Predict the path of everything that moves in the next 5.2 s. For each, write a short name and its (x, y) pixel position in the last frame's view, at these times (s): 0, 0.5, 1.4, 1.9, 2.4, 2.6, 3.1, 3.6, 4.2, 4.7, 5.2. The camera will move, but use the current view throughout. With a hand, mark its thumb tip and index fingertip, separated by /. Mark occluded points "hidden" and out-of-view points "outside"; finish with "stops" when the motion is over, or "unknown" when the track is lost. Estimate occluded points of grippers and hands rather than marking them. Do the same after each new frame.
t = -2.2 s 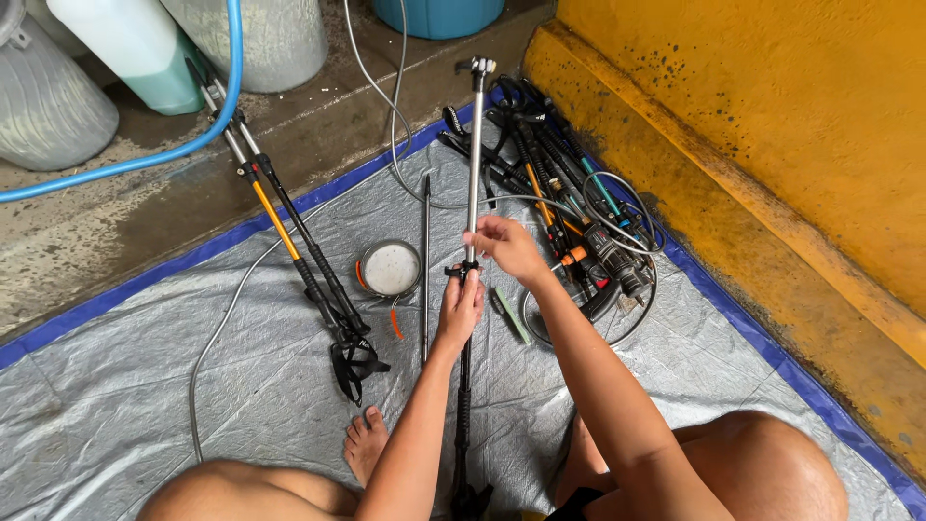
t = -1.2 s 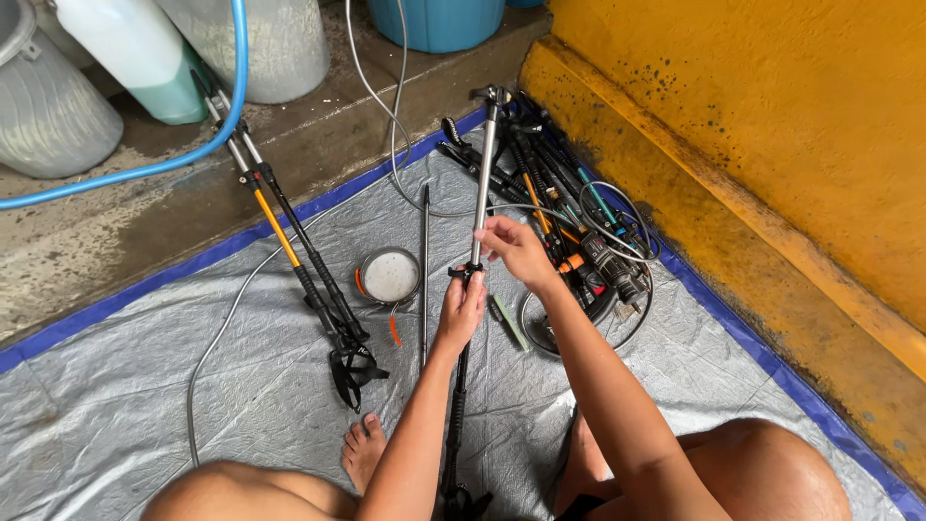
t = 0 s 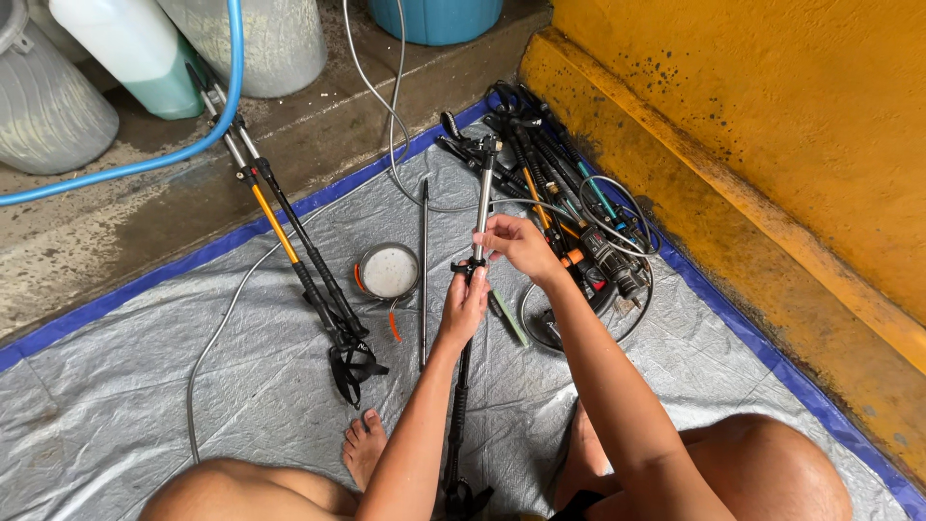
black and silver trekking pole: (469, 316) (469, 322) (468, 322) (469, 326) (462, 323) (458, 322) (458, 327) (455, 334) stops
left hand: (478, 273)/(488, 276) (482, 271)/(490, 274) (481, 270)/(490, 273) (483, 267)/(492, 272) (474, 263)/(480, 275) (461, 257)/(469, 264) (463, 261)/(475, 261) (456, 264)/(466, 276) stops
right hand: (472, 238)/(477, 234) (474, 227)/(476, 219) (472, 232)/(474, 227) (475, 227)/(476, 225) (475, 231)/(475, 225) (473, 258)/(474, 250) (477, 258)/(477, 261) (470, 266)/(475, 267) stops

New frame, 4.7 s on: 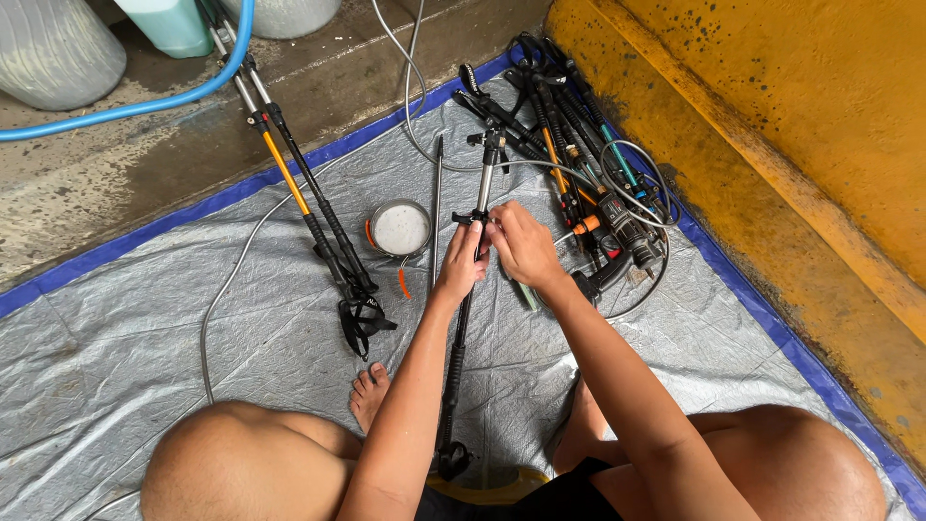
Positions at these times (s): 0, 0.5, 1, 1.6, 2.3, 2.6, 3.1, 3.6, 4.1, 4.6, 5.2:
left hand: (475, 222)/(484, 235) (474, 220)/(483, 235) (472, 219)/(482, 234) (466, 216)/(480, 229) (471, 218)/(483, 231) (472, 220)/(484, 234) (470, 219)/(479, 236) (478, 230)/(485, 242) (480, 229)/(488, 237) (478, 231)/(487, 241) (501, 236)/(475, 184)
right hand: (489, 225)/(489, 218) (490, 223)/(489, 220) (488, 217)/(487, 217) (481, 219)/(480, 215) (485, 219)/(485, 221) (489, 220)/(487, 223) (485, 225)/(493, 225) (491, 234)/(492, 228) (493, 228)/(492, 229) (493, 225)/(489, 242) (486, 232)/(490, 219)

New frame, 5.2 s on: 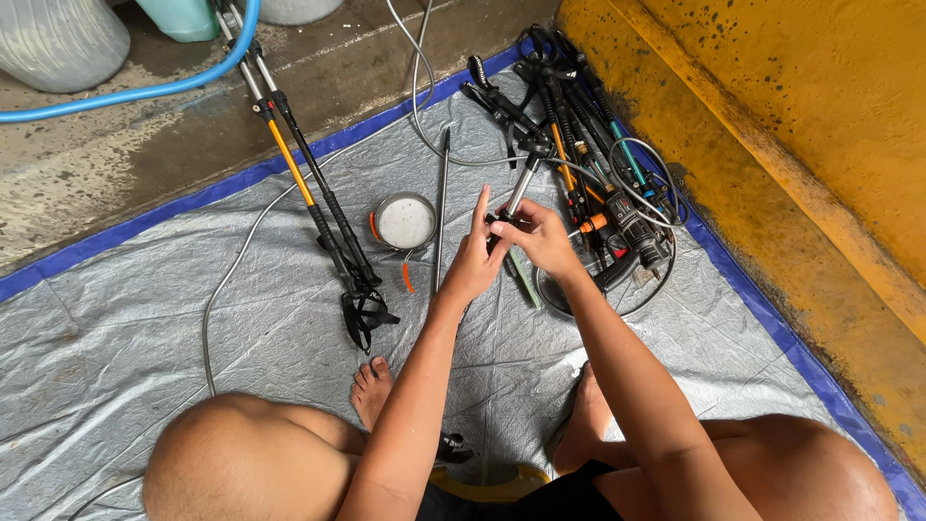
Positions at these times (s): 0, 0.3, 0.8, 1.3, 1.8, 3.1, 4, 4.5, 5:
black and silver trekking pole: (472, 297) (476, 289) (478, 309) (469, 302) (456, 287) (451, 289) (469, 301) (489, 311) (488, 319)
silver pole section with black tip: (441, 223) (441, 223) (441, 223) (441, 223) (441, 223) (508, 105) (498, 94) (539, 52) (531, 29)
left hand: (510, 232)/(484, 178) (510, 234)/(469, 180) (517, 258)/(512, 234) (486, 228)/(490, 227) (466, 219)/(457, 200) (463, 195)/(460, 181) (478, 188)/(491, 192) (502, 203)/(508, 204) (508, 215)/(516, 230)
right hand: (493, 227)/(498, 214) (486, 222)/(496, 212) (502, 207)/(504, 192) (494, 195)/(492, 181) (474, 199)/(475, 194) (472, 188)/(477, 181) (488, 188)/(492, 183) (536, 131)/(522, 129) (522, 60)/(500, 76)

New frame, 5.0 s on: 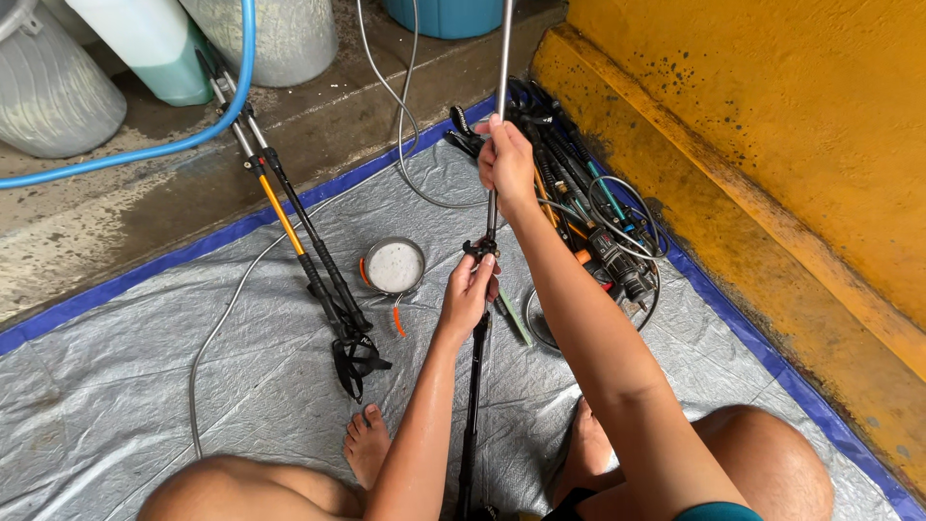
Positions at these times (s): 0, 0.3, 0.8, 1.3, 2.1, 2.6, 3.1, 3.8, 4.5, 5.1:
silver pole section with black tip: (502, 87) (514, 93) (522, 76) (520, 81) (486, 118) (476, 113) (482, 108) (484, 116) (493, 130) (494, 136)
left hand: (490, 256)/(499, 269) (487, 260)/(496, 274) (496, 269)/(505, 272) (491, 270)/(499, 261) (474, 252)/(486, 267) (474, 256)/(481, 264) (474, 256)/(481, 268) (474, 263)/(480, 281) (482, 260)/(488, 272) (487, 261)/(493, 272)
right hand: (495, 115)/(476, 130) (505, 123)/(482, 141) (508, 148)/(497, 174) (505, 148)/(496, 174) (476, 212)/(464, 208) (462, 221)/(457, 221) (468, 205)/(458, 202) (477, 218)/(463, 209) (485, 221)/(469, 217) (489, 220)/(475, 225)

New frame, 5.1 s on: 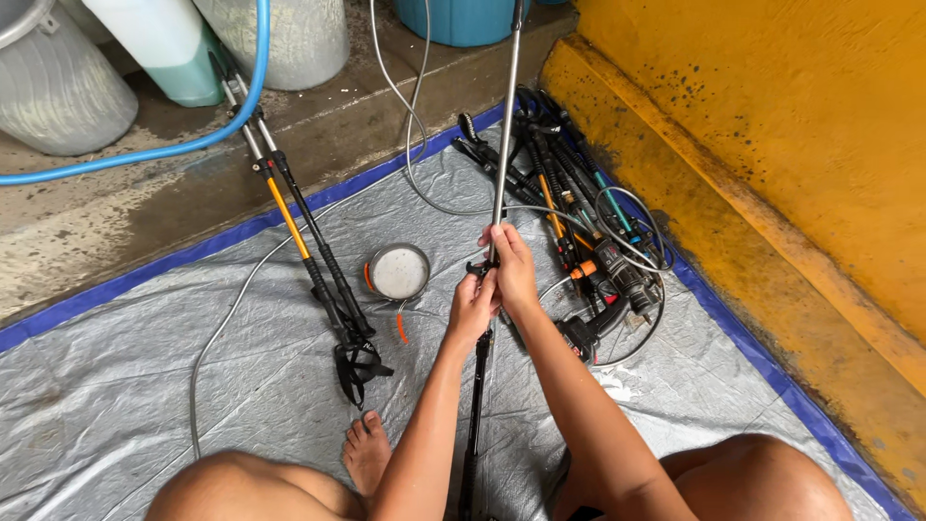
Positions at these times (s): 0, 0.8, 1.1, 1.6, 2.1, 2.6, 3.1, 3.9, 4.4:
silver pole section with black tip: (505, 148) (500, 166) (503, 160) (497, 179) (498, 190) (494, 206) (497, 212) (496, 219) (489, 226)
right hand: (498, 232)/(484, 236) (486, 244)/(475, 253) (499, 220)/(487, 211) (490, 235)/(481, 232) (486, 242)/(473, 244) (491, 250)/(477, 251) stops

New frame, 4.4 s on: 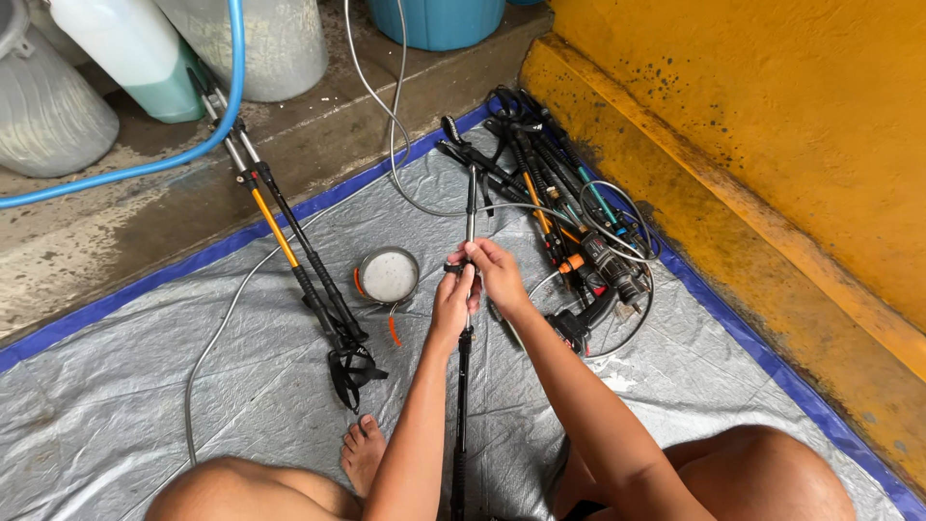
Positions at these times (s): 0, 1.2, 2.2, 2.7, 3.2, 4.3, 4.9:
left hand: (467, 268)/(476, 276) (471, 269)/(476, 252) (457, 267)/(453, 242) (450, 267)/(449, 246) (458, 271)/(452, 269) stops
right hand: (468, 244)/(457, 246) (465, 249)/(461, 248) (469, 271)/(471, 264) (466, 275)/(466, 269) (471, 271)/(472, 267) stops

